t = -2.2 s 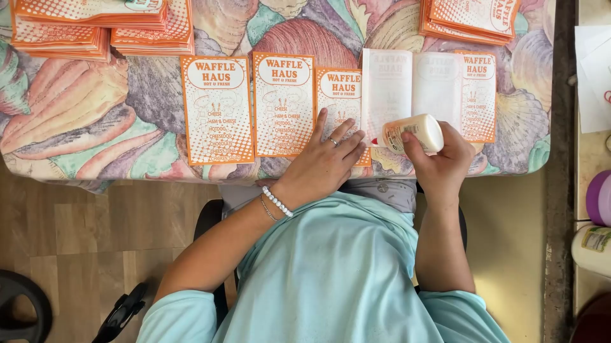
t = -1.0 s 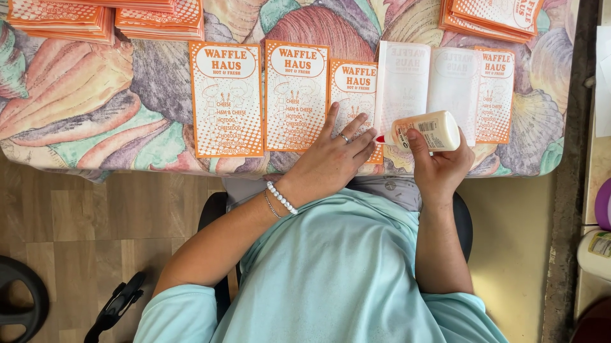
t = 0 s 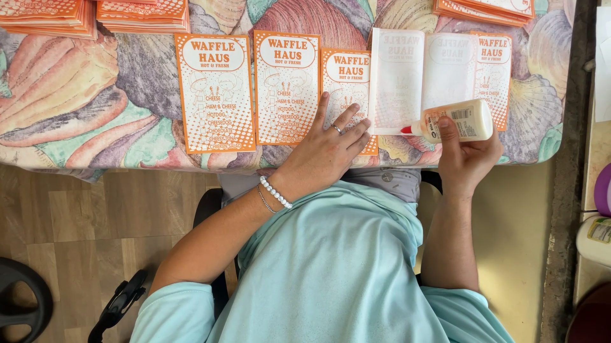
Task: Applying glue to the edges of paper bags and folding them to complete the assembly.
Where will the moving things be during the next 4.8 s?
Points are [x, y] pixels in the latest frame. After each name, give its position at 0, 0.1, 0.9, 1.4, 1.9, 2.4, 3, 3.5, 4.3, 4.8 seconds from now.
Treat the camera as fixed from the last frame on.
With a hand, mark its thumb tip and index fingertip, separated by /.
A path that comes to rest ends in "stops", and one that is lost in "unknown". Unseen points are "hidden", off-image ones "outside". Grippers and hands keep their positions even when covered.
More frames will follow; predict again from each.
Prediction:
white glue bottle with red tip: [453, 122] [459, 123] [503, 127] [530, 130] [446, 120] [424, 105] [424, 61] [427, 8] [597, 56] [581, 150]
left hand: [353, 153]/[368, 136] [359, 152]/[367, 137] [358, 152]/[364, 137] [355, 153]/[363, 136] [355, 151]/[364, 137] [352, 149]/[362, 137] [351, 145]/[359, 133] [349, 144]/[356, 133] [379, 111]/[382, 103] [418, 58]/outside
right hand: [444, 120]/[460, 113] [450, 118]/[462, 120] [497, 119]/[516, 118] [527, 120]/[540, 123] [437, 115]/[443, 120] [415, 101]/[429, 102] [414, 55]/[429, 53] [416, 0]/[430, 5] [600, 53]/outside [593, 150]/[609, 160]

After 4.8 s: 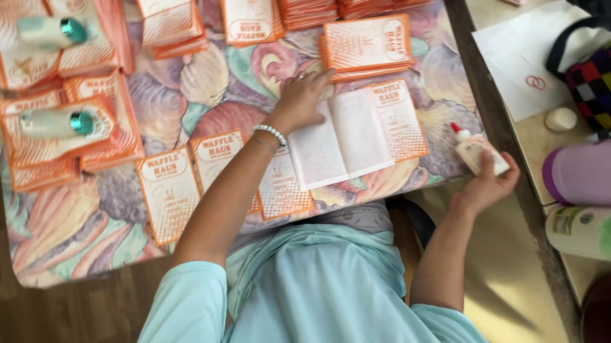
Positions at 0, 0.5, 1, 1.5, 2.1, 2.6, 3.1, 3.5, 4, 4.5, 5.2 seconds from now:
white glue bottle with red tip: [479, 153] [452, 145] [440, 145] stops
orange and white Waffle Haus paper bag: [339, 140] [335, 139] [339, 154] [334, 221] [338, 170] [332, 171] [327, 190] [323, 190] [311, 197] [291, 210] [288, 229]
left hand: [322, 119]/[334, 70] [318, 125]/[327, 93] [318, 136]/[319, 140] [294, 190]/[308, 200] [303, 181]/[298, 181] [308, 195]/[301, 176] [313, 172]/[310, 164] [299, 177]/[300, 172] [285, 181]/[282, 180] [278, 188]/[276, 191] [239, 209]/[239, 210]
right hand: [488, 152]/[503, 156] [468, 150]/[476, 151] [479, 148]/[492, 150] [335, 195]/[338, 186] [496, 140]/[484, 146] [350, 167]/[402, 111] [333, 177]/[404, 105] [334, 173]/[398, 113] [330, 181]/[361, 122] [293, 183]/[295, 184] [346, 220]/[355, 136]

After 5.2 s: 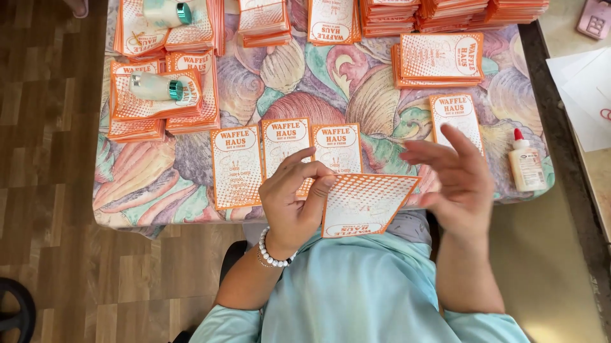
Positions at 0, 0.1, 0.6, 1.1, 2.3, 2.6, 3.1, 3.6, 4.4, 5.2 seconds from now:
orange and white Waffle Haus paper bag: [366, 203] [365, 202] [353, 190] [369, 154] [401, 176] [397, 174] [366, 172] [351, 161] [363, 167] [364, 159]
left hand: [329, 173]/[326, 176] [328, 174]/[327, 178] [304, 162]/[303, 162] [287, 155]/[290, 140] [339, 158]/[341, 155] [336, 157]/[337, 153] [351, 165]/[354, 166] [293, 153]/[296, 155] [295, 158]/[296, 157] [298, 156]/[295, 148]
right hand: [426, 204]/[447, 127] [391, 197]/[442, 122] [480, 144]/[535, 119] [411, 164]/[441, 129] [461, 161]/[517, 126] [459, 155]/[508, 121] [361, 160]/[363, 161] [487, 149]/[488, 112] [430, 144]/[473, 99] [428, 136]/[465, 93]

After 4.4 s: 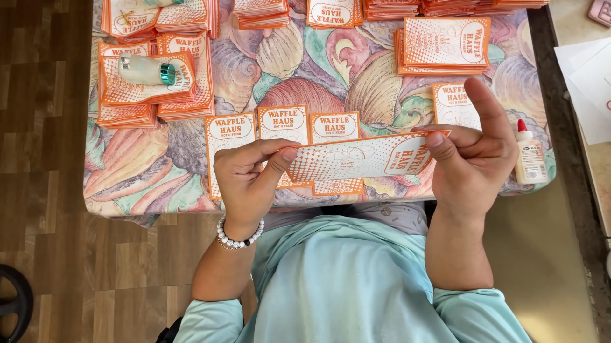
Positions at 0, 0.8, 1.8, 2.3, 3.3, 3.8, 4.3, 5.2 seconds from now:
white glue bottle with red tip: [530, 157] [530, 157] [530, 157] [530, 157] [530, 157] [530, 157] [535, 143] [399, 139]
orange and white Waffle Haus paper bag: [363, 157] [364, 149] [309, 145] [332, 151] [405, 217] [473, 118] [459, 121] [459, 121]
orange and white Waffle Haus paper bag: [336, 148] [336, 148] [336, 148] [336, 148] [336, 148] [336, 148] [356, 138] [370, 123]
left hand: [292, 147]/[293, 146] [295, 145]/[293, 137] [242, 130]/[239, 131] [259, 135]/[259, 135] [372, 183]/[375, 182] [348, 203]/[347, 178] [365, 176]/[365, 175] [331, 147]/[303, 118]
right hand: [434, 135]/[481, 87] [431, 126]/[473, 81] [528, 125]/[502, 108] [388, 149]/[432, 75] [423, 213]/[413, 170] [488, 116]/[512, 86] [508, 148]/[545, 133] [388, 145]/[408, 130]

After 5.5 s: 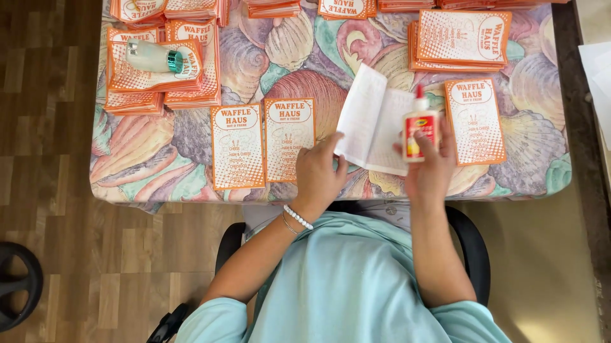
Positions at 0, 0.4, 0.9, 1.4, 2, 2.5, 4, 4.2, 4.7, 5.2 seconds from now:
white glue bottle with red tip: [421, 131] [483, 116] [427, 155] [361, 162] [363, 163] [366, 161] [432, 159] [446, 158] [474, 157] [380, 159]
left hand: [342, 155]/[343, 135] [360, 200]/[347, 166] [345, 204]/[343, 170] [335, 211]/[341, 180] [334, 213]/[339, 179] [329, 214]/[340, 180] [327, 216]/[338, 180] [326, 216]/[337, 180] [324, 213]/[337, 180] [323, 209]/[335, 182]
right hand: [417, 132]/[438, 117] [480, 120]/[499, 122] [425, 155]/[446, 145] [366, 164]/[383, 147] [370, 162]/[386, 148] [371, 160]/[387, 147] [437, 153]/[453, 151] [455, 151]/[471, 147] [484, 149]/[502, 151] [385, 158]/[401, 145]

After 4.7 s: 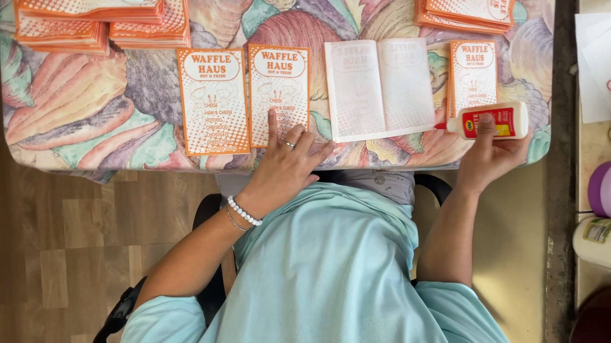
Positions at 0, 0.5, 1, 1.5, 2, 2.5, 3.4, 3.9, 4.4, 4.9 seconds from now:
white glue bottle with red tip: [489, 122] [392, 121] [374, 105] [364, 68] [354, 20] [354, 2] [591, 139] [539, 135] [541, 130] [541, 130]
orange and white Waffle Haus paper bag: [380, 90] [380, 90] [380, 90] [380, 90] [380, 90] [380, 90] [408, 93] [382, 106] [433, 128] [407, 174]
left hand: [316, 180]/[333, 144] [314, 176]/[330, 147] [314, 161]/[327, 146] [311, 157]/[326, 144] [313, 157]/[325, 141] [312, 158]/[324, 141] [398, 73]/[429, 9] [381, 68]/[386, 57] [416, 108]/[426, 124] [403, 137]/[428, 151]
right hand: [488, 114]/[505, 117] [387, 121]/[405, 106] [369, 103]/[386, 88] [359, 63]/[374, 53] [347, 15]/[362, 8] outside [589, 138]/outside [541, 137]/[551, 143] [609, 128]/outside [447, 145]/[450, 140]

